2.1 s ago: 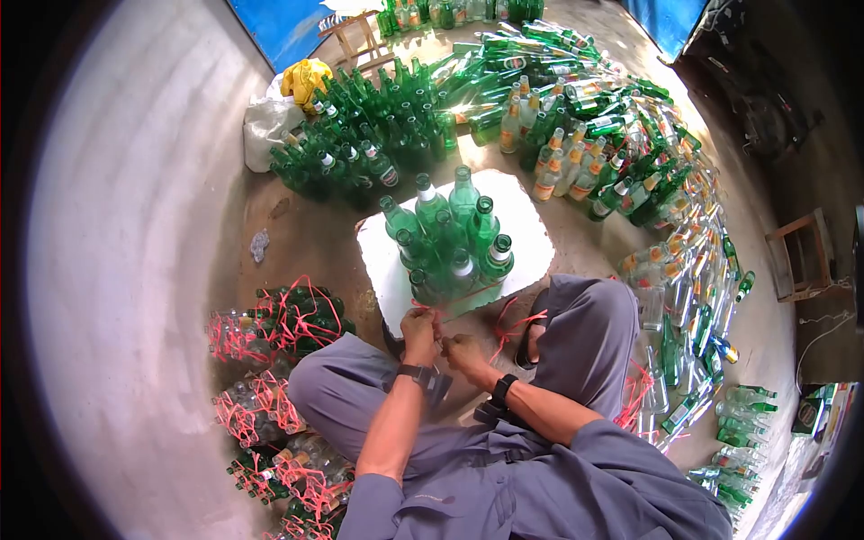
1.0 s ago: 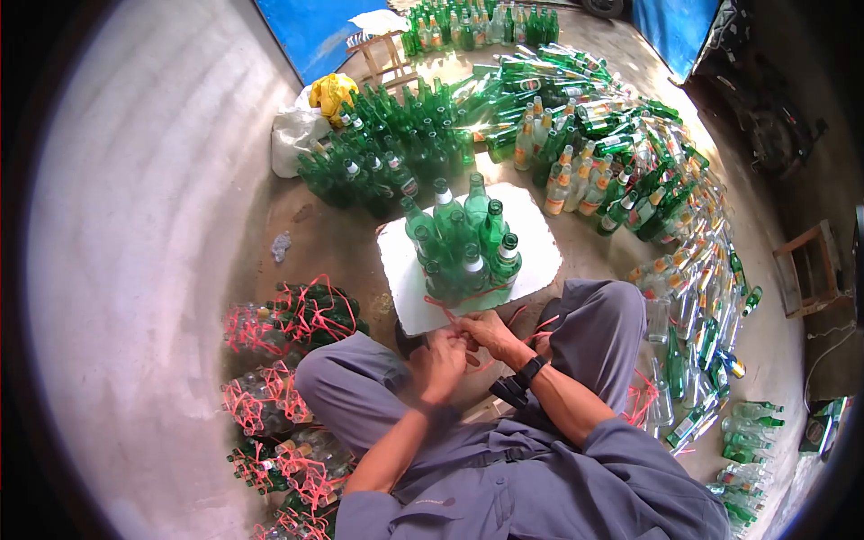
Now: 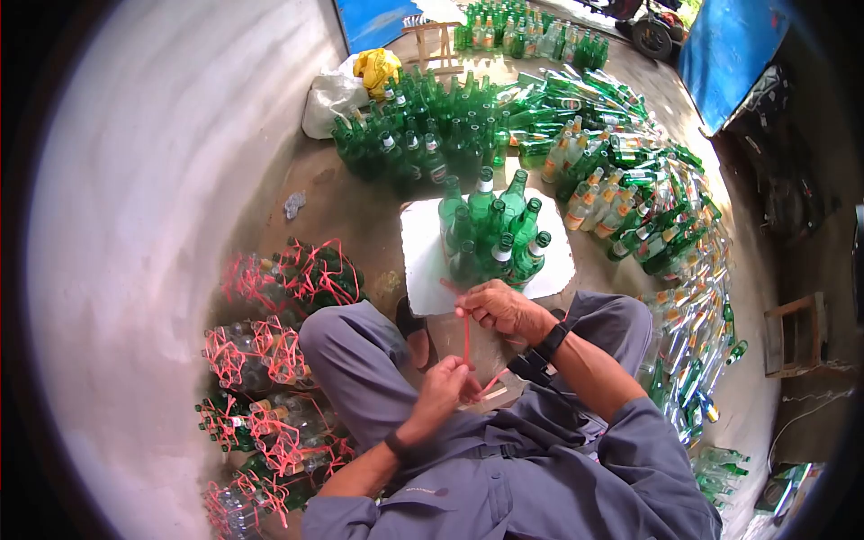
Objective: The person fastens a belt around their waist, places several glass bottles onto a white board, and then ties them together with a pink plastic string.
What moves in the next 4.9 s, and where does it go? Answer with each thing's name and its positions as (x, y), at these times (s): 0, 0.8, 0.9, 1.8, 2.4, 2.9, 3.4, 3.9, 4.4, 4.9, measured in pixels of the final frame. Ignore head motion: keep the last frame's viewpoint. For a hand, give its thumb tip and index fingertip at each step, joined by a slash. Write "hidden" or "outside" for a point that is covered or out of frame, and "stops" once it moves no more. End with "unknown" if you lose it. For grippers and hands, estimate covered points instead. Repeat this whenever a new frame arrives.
pink plastic string: (467, 337) (464, 327) (462, 326) (457, 283) (450, 292) (445, 289) (431, 296) (458, 298) (448, 285) (455, 302)
left hand: (466, 366)/(474, 366) (462, 293)/(474, 297) (459, 285)/(473, 292) (465, 284)/(475, 288) (457, 311)/(469, 321) (419, 245)/(432, 258) (391, 248)/(405, 258) (445, 261)/(461, 265) (424, 255)/(436, 271) (452, 271)/(445, 272)
right hand: (460, 299)/(461, 312) (439, 282)/(435, 276) (443, 278)/(445, 275) (469, 250)/(469, 246) (465, 256)/(468, 242) (467, 257)/(473, 246) (465, 257)/(471, 250) (466, 257)/(466, 239) (467, 256)/(469, 237) (486, 261)/(482, 247)

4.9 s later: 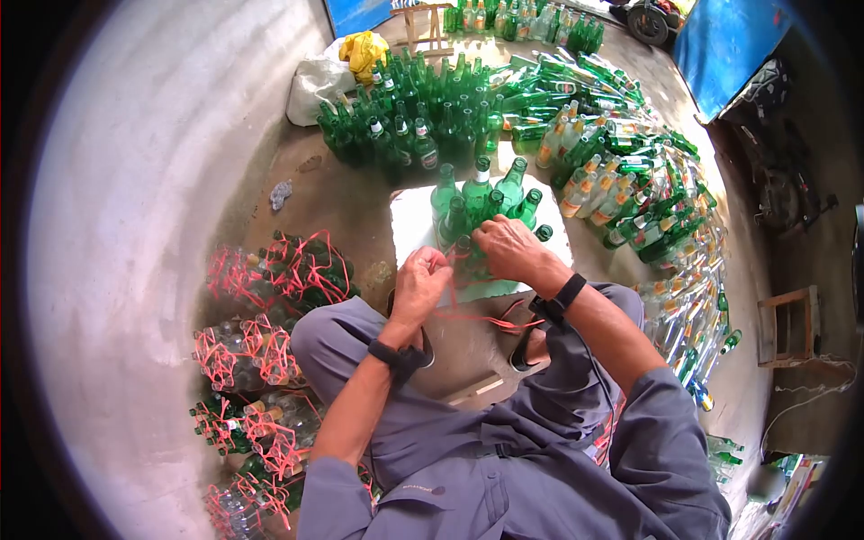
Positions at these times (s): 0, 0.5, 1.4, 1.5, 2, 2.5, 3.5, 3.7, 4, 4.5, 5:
pink plastic string: (452, 300) (461, 305) (468, 303) (469, 302) (466, 305) (451, 282) (458, 300) (452, 300) (446, 277) (463, 256) (517, 222)
left hand: (448, 267)/(441, 268) (465, 258)/(446, 262) (472, 258)/(447, 266) (472, 258)/(447, 266) (463, 261)/(449, 270) (442, 271)/(447, 281) (446, 322)/(443, 322) (421, 325)/(416, 310) (352, 298)/(351, 289) (293, 242)/(291, 245) (428, 137)/(429, 136)
right hand: (484, 256)/(479, 241) (494, 246)/(496, 249) (498, 253)/(499, 252) (500, 253)/(501, 252) (503, 263)/(494, 223) (510, 269)/(510, 228) (465, 307)/(464, 294) (473, 297)/(473, 292) (497, 270)/(486, 278) (515, 260)/(495, 273) (520, 264)/(503, 267)

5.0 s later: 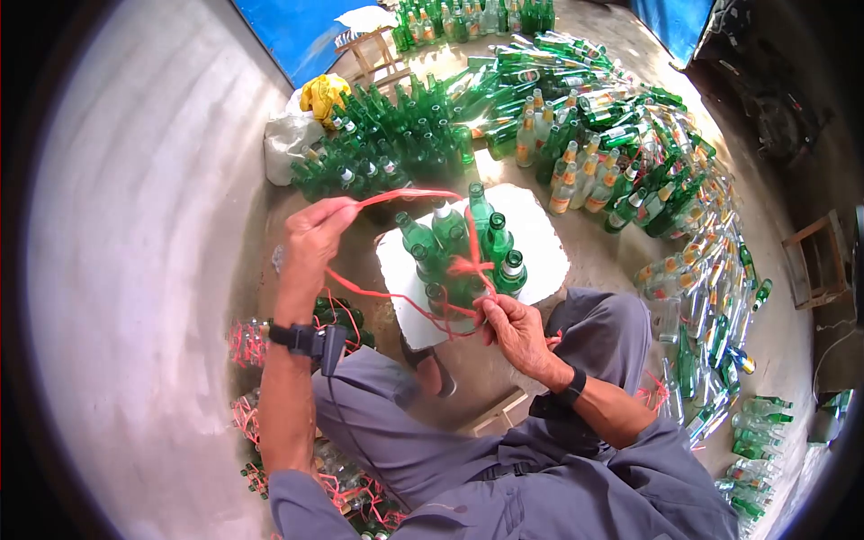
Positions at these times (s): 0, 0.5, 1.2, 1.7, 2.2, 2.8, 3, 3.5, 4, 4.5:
pink plastic string: (470, 265) (513, 254) (531, 253) (522, 253) (468, 300) (467, 299) (462, 299) (460, 299) (468, 299) (469, 298)
left hand: (352, 209)/(355, 206) (446, 172)/(441, 172) (418, 191)/(414, 191) (398, 237)/(401, 245) (410, 299)/(409, 286) (438, 316)/(422, 293) (427, 321)/(423, 313) (437, 344)/(434, 344) (453, 302)/(436, 288) (444, 300)/(437, 287)
right hand: (487, 303)/(473, 309) (517, 283)/(498, 285) (538, 260)/(522, 274) (529, 264)/(518, 278) (523, 270)/(513, 279) (508, 287)/(498, 306) (467, 318)/(462, 329) (438, 318)/(435, 331) (448, 324)/(447, 336) (450, 334)/(448, 343)

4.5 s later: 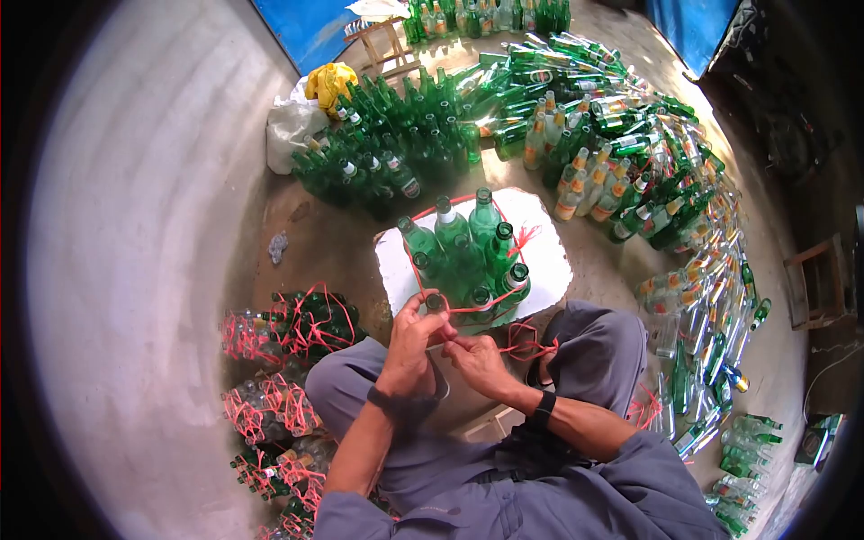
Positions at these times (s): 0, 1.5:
pink plastic string: (470, 309) (451, 310)
left hand: (444, 311)/(437, 295) (429, 299)/(439, 291)
right hand: (449, 345)/(446, 353) (483, 261)/(498, 249)

